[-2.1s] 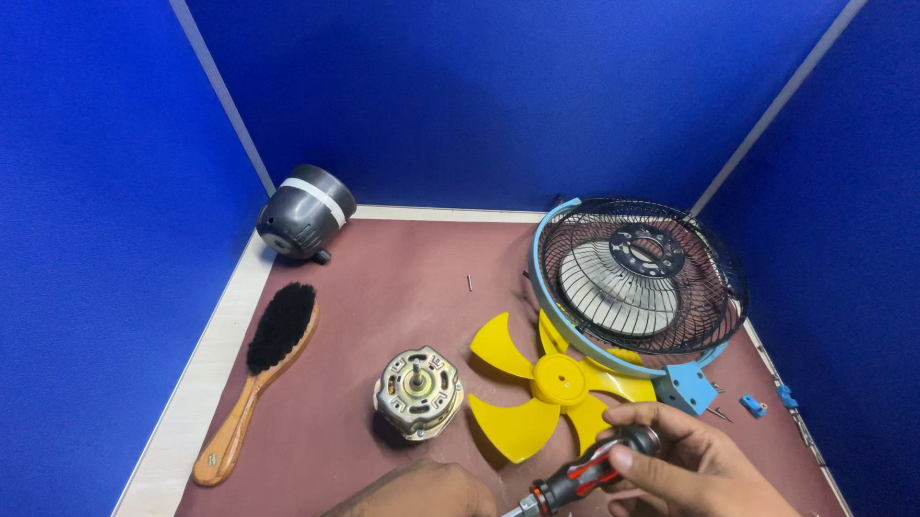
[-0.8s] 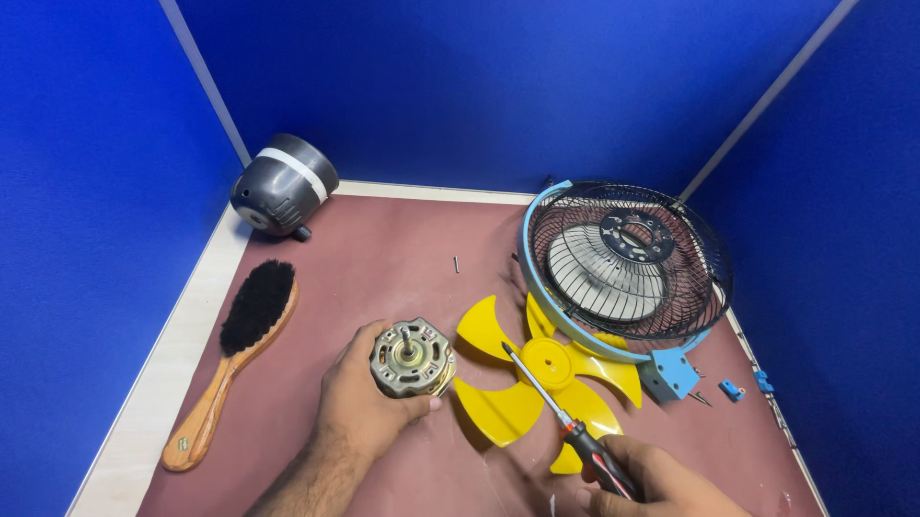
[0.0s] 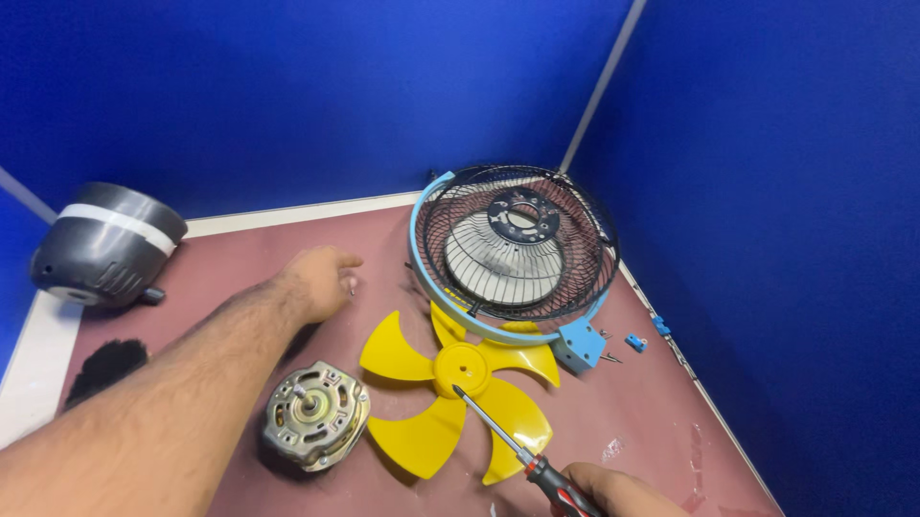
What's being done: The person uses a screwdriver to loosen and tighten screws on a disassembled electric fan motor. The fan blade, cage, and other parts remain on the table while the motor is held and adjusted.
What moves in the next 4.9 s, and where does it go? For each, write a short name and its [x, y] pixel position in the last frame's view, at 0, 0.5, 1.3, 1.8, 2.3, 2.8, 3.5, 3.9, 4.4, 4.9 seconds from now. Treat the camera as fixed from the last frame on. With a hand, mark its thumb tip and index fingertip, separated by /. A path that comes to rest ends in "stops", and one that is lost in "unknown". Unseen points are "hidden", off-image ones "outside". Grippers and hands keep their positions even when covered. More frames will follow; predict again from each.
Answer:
black and red screwdriver: [535, 465] [542, 462] [522, 465] [522, 471] [515, 479] [523, 494] [526, 492] [527, 486] [515, 482] [504, 477]
metal fan motor: [315, 416] [315, 416] [329, 432] [339, 423] stops
long silver bolt: [351, 286] [338, 322] [280, 402] [298, 438] [330, 486] [342, 482] [344, 479] hidden hidden hidden
left hand: [348, 282]/[357, 262] [339, 325]/[337, 327] [285, 411]/[289, 409] [303, 449]/[305, 453] [331, 500]/[326, 500] [342, 486]/[340, 466] [350, 480]/[336, 467] [347, 481]/[338, 463] [336, 488]/[342, 478] [329, 481]/[325, 470]
right hand: [573, 510]/[568, 511] [568, 505]/[563, 509] outside/[538, 493] [555, 515]/[545, 509] outside/[534, 513] outside outside outside outside/[540, 513] outside/[525, 511]

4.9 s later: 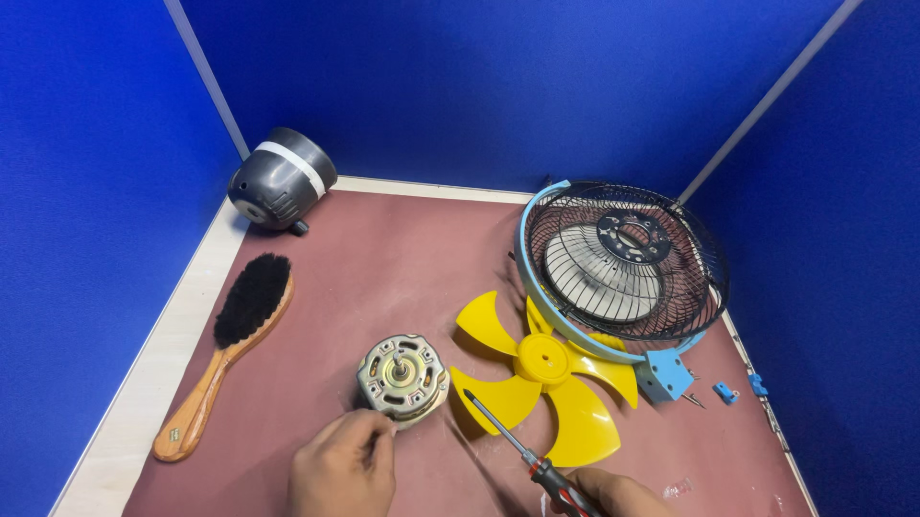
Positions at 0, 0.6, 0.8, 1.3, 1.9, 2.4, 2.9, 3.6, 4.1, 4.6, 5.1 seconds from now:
black and red screwdriver: [540, 468] [537, 491] [565, 509] [662, 484] [576, 338] [477, 246] [614, 273] [733, 297] [844, 346] outside outside
metal fan motor: [402, 379] [408, 382] [408, 381] [416, 380] [353, 391] [289, 501] [313, 456] [425, 357] [508, 249] [637, 195] [641, 210]
yellow fan blade: [543, 360] [543, 360] [543, 360] [543, 360] [485, 340] [370, 279] [376, 309] stops
long silver bolt: hidden hidden hidden hidden hidden hidden hidden hidden [482, 273] [644, 211] [657, 225]
small silver nut: hidden hidden hidden hidden hidden hidden hidden hidden hidden [759, 260] [727, 228]
left hand: [386, 430]/[384, 419] [399, 428]/[354, 353] [412, 430]/[389, 355] [432, 420]/[385, 347] [344, 400]/[319, 381] outside/[279, 479] [268, 471]/[294, 441] [376, 380]/[406, 339] [457, 249]/[529, 254] [592, 186]/[657, 185] [598, 196]/[651, 201]
right hand: [567, 513]/[557, 504] outside outside [631, 501]/[642, 487] [529, 399]/[536, 386] [438, 300]/[455, 290] [705, 341]/[725, 333] [700, 332]/[720, 325] [758, 366]/[780, 366] [799, 271]/outside [773, 232]/outside

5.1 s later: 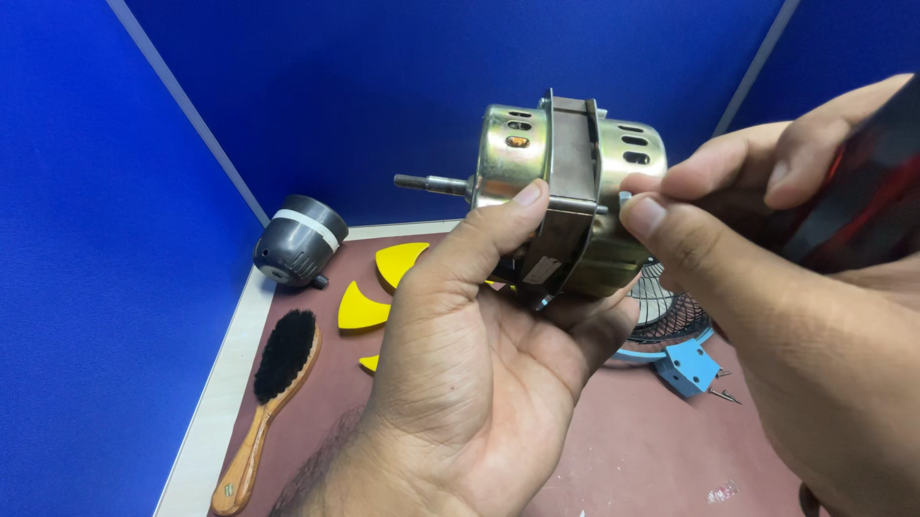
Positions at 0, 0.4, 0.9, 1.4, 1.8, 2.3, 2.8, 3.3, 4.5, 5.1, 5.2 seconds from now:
black and red screwdriver: [870, 172] [868, 121] [817, 66] [831, 79] [817, 102] [766, 265] [866, 68] [830, 61] [762, 53] [789, 99] [798, 109]
metal fan motor: [569, 198] [562, 191] [527, 208] [517, 207] [508, 224] [467, 263] [501, 237] [512, 219] [502, 200] [526, 202] [529, 204]
long silver bolt: [574, 205] [578, 197] [553, 205] [559, 218] [533, 234] [480, 266] [516, 239] [546, 225] [549, 208] [569, 211] [570, 210]
small silver nut: [624, 200] [614, 192] [582, 210] [585, 222] [583, 244] [649, 351] [619, 234] [574, 225] [575, 213] [591, 210] [595, 210]
left hand: [520, 190]/[575, 191] [522, 193]/[577, 186] [505, 199]/[539, 188] [516, 216]/[533, 194] [490, 229]/[514, 202] [447, 261]/[466, 233] [473, 237]/[500, 213] [503, 226]/[519, 200] [506, 209]/[496, 173] [523, 207]/[528, 183] [521, 207]/[543, 189]
right hand: [658, 197]/[756, 156] [641, 183]/[710, 180] [605, 200]/[679, 206] [615, 219]/[679, 212] [616, 248]/[686, 238] [673, 345]/[706, 341] [656, 230]/[717, 217] [609, 211]/[682, 207] [604, 232]/[662, 202] [611, 211]/[687, 222] [612, 214]/[688, 230]

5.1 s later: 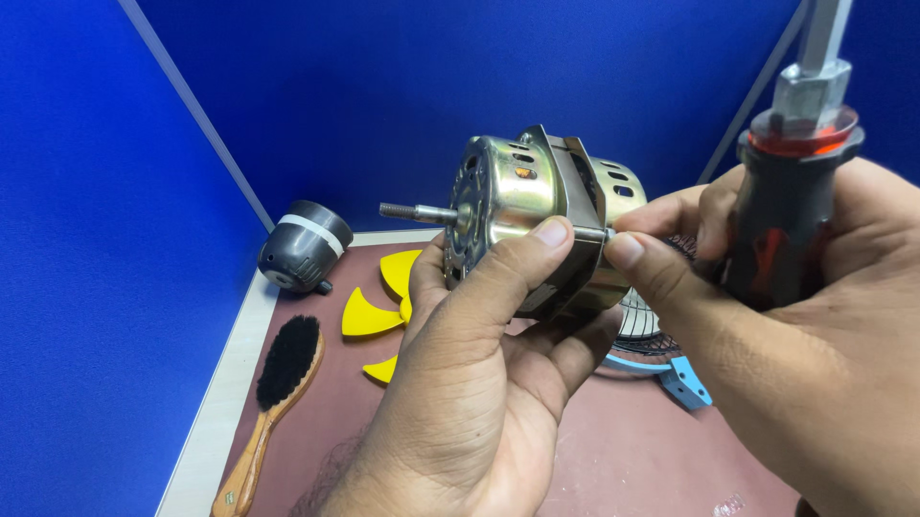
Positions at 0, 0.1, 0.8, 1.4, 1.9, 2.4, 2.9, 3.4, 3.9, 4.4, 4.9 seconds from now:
black and red screwdriver: [802, 138] [811, 148] [825, 161] [863, 163] [882, 160] [876, 238] [829, 267] [886, 202] [896, 235] [805, 223] [843, 262]
metal fan motor: [546, 224] [550, 227] [558, 228] [552, 229] [560, 235] [564, 236] [567, 238] [571, 238] [569, 238] [562, 253] [564, 251]
long silver bolt: [588, 234] [590, 234] [579, 238] [577, 236] [576, 231] [581, 234] [587, 239] [593, 240] [588, 237] [572, 245] [574, 245]
small silver nut: [609, 234] [613, 234] [611, 240] [611, 237] [611, 230] [617, 234] [620, 241] [627, 240] [621, 238] [603, 246] [604, 245]
left hand: [548, 231]/[545, 205] [547, 231]/[560, 212] [500, 233]/[555, 213] [513, 238]/[560, 215] [515, 229]/[562, 210] [520, 234]/[573, 213] [528, 233]/[581, 218] [532, 237]/[578, 209] [530, 231]/[580, 208] [523, 241]/[565, 229] [521, 242]/[579, 228]
right hand: [627, 235]/[704, 249] [629, 239]/[704, 256] [631, 250]/[699, 265] [637, 245]/[689, 253] [659, 228]/[740, 242] [660, 252]/[723, 285] [656, 251]/[717, 287] [699, 250]/[746, 289] [695, 253]/[752, 276] [666, 279]/[718, 311] [666, 279]/[710, 301]

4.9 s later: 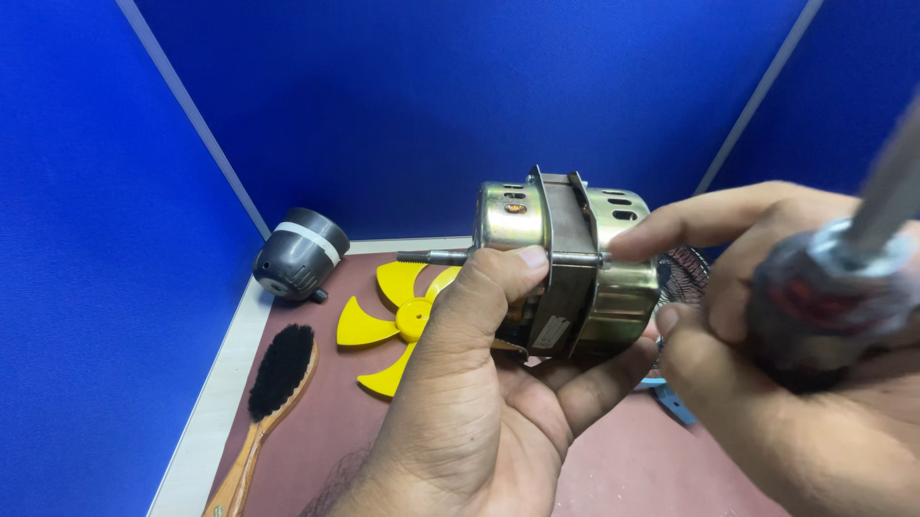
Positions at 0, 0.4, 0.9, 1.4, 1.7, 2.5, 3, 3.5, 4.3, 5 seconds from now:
black and red screwdriver: [838, 280] [766, 281] [869, 245] [812, 327] [784, 322] [775, 202] [847, 162] [776, 168] [791, 176] [722, 200]
metal fan motor: [565, 264] [564, 261] [572, 263] [572, 261] [576, 256] [559, 271] [552, 276] [549, 279] [551, 287] [552, 289]
long silver bolt: [575, 258] [575, 255] [584, 257] [582, 257] [584, 252] [568, 259] [560, 263] [559, 265] [558, 270] [559, 273]
small silver nut: [605, 258] [605, 257] [615, 258] [612, 256] [615, 253] [595, 262] [588, 264] [584, 264] [585, 272] [585, 274]
left hand: [524, 255]/[579, 241] [526, 257]/[573, 238] [531, 257]/[581, 235] [528, 254]/[574, 223] [533, 254]/[585, 227] [522, 257]/[561, 244] [512, 260]/[561, 246] [516, 260]/[554, 247] [515, 261]/[560, 255] [518, 264]/[559, 260]
right hand: [665, 294]/[709, 316] [656, 306]/[702, 323] [681, 293]/[737, 313] [661, 327]/[724, 356] [660, 315]/[715, 341] [670, 315]/[713, 328] [672, 303]/[716, 288] [665, 311]/[705, 300] [665, 315]/[702, 313] [660, 328]/[696, 312]

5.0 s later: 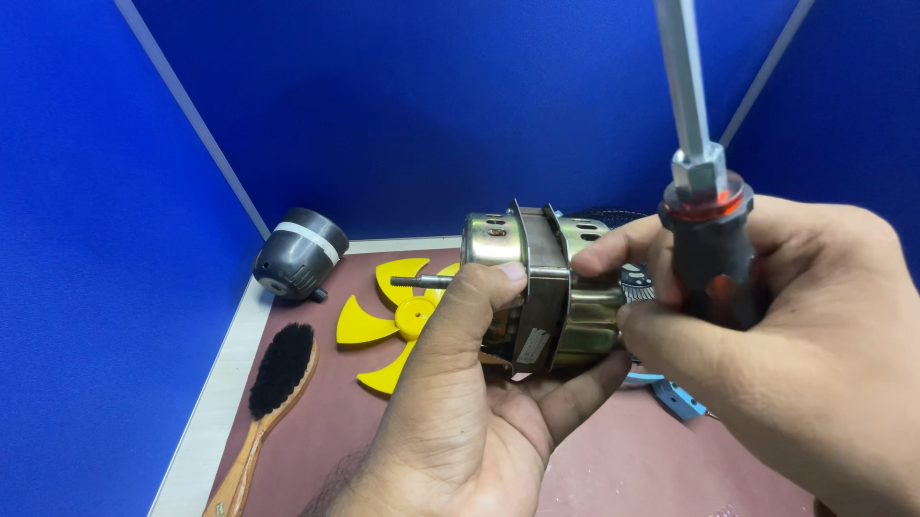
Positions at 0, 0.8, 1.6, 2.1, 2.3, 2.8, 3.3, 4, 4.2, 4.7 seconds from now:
black and red screwdriver: [706, 201] [777, 171] [687, 213] [728, 202] [694, 210] [661, 239] [615, 255] [631, 250] [613, 280] [602, 283]
metal fan motor: [542, 289] [544, 295] [539, 298] [540, 302] [540, 302] [535, 312] [529, 317] [526, 329] stops
long silver bolt: [549, 273] [553, 276] [549, 281] [548, 285] [547, 284] [542, 292] [538, 299] [535, 309] stops
small silver nut: [575, 274] [576, 277] [571, 285] [570, 288] [570, 286] [565, 296] [558, 303] [555, 313] [555, 317] [559, 321]
left hand: [508, 264]/[550, 260] [508, 269]/[545, 265] [503, 273]/[543, 274] [505, 280]/[538, 278] [504, 271]/[541, 275] [503, 276]/[545, 277] [505, 288]/[556, 284] [494, 290]/[527, 311] [496, 294]/[530, 316] [505, 295]/[544, 295]
right hand: [648, 327]/[682, 310] [659, 311]/[690, 300] [637, 333]/[635, 279] [649, 328]/[659, 286] [643, 326]/[638, 276] [624, 339]/[615, 295] [610, 343]/[592, 294] [602, 346]/[591, 302] [591, 358]/[595, 314] [603, 360]/[597, 324]

